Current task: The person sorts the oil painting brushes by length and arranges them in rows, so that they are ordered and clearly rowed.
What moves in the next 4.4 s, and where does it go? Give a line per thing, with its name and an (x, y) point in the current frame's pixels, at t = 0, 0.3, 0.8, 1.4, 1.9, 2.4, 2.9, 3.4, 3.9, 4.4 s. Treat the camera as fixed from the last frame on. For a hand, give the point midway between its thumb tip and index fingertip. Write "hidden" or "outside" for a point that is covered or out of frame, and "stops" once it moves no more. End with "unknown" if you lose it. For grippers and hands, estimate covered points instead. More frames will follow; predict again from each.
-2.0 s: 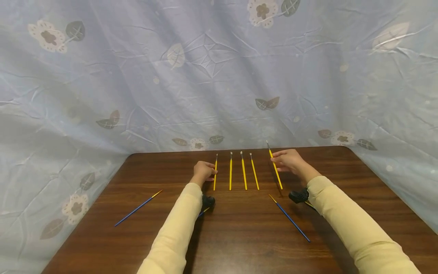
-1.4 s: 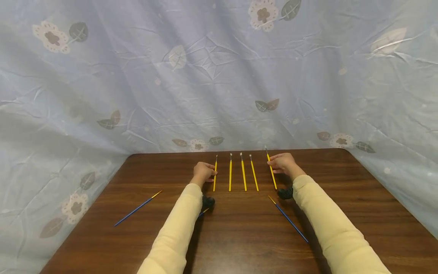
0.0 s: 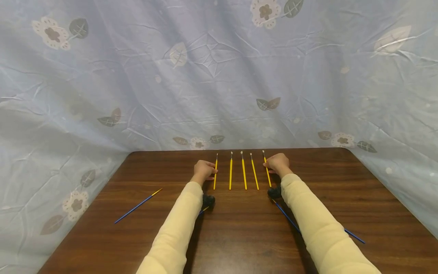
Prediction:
left hand: (216, 168) (216, 168) (216, 168) (217, 168) (217, 168) (216, 168) (217, 168) (218, 166) (216, 172) (207, 186)
right hand: (264, 163) (265, 163) (265, 163) (264, 162) (264, 162) (264, 162) (264, 158) (268, 156) (271, 165) (275, 179)

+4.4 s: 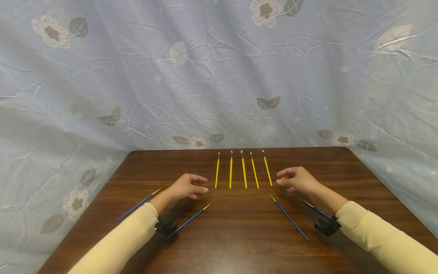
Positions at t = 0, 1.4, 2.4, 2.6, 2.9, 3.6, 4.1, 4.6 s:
blue paintbrush with gold tip: (189, 221) (191, 217) (190, 219) (190, 219) (189, 218) (189, 214) (190, 213) (201, 211)
blue paintbrush with gold tip: (289, 217) (288, 217) (290, 215) (289, 215) (289, 215) (290, 215) (288, 212) (280, 212)
left hand: (207, 185) (195, 214) (197, 216) (196, 216) (196, 216) (194, 214) (196, 212) (206, 209)
right hand: (276, 178) (280, 209) (280, 211) (280, 211) (280, 210) (283, 210) (279, 206) (271, 204)

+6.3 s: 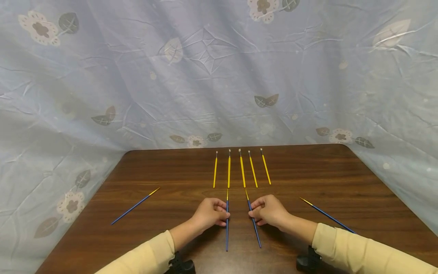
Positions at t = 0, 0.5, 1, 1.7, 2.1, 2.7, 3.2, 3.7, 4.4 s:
left hand: (228, 212) (229, 212) (229, 213) (230, 213) (230, 213) (230, 213) (230, 212) (227, 211) (191, 202)
right hand: (249, 212) (248, 212) (247, 214) (247, 214) (247, 213) (247, 213) (247, 212) (251, 206) (273, 199)

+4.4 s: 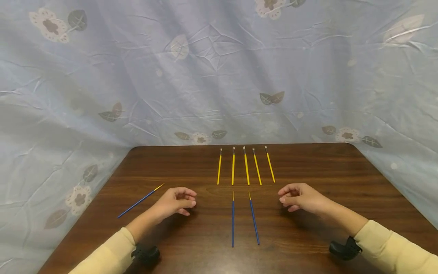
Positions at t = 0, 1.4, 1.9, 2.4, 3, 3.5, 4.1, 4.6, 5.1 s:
blue paintbrush with gold tip: (140, 201) (140, 201) (140, 201) (141, 201) (141, 201) (142, 201) (141, 200) (143, 199) (156, 198)
blue paintbrush with gold tip: (337, 217) (337, 217) (337, 217) (337, 217) (337, 218) (337, 217) (336, 211) (332, 209) (323, 205)
left hand: (195, 199) (146, 192) (148, 194) (149, 195) (149, 196) (148, 196) (147, 195) (149, 192) (162, 190)
right hand: (278, 197) (323, 201) (323, 204) (324, 206) (322, 209) (321, 209) (322, 207) (319, 204) (311, 199)

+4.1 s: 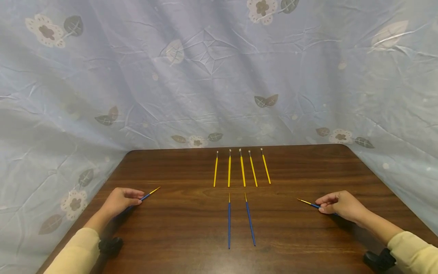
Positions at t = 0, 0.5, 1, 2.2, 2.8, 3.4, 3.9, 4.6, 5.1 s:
blue paintbrush with gold tip: (137, 203) (139, 202) (152, 201) (189, 211) (202, 218) (206, 220) stops
blue paintbrush with gold tip: (329, 211) (326, 209) (317, 205) (287, 210) (272, 215) (270, 218) (269, 220) stops
left hand: (143, 198) (146, 195) (159, 193) (192, 199) (205, 207) (209, 210) stops
right hand: (316, 207) (314, 204) (305, 199) (277, 198) (266, 203) (264, 208) stops

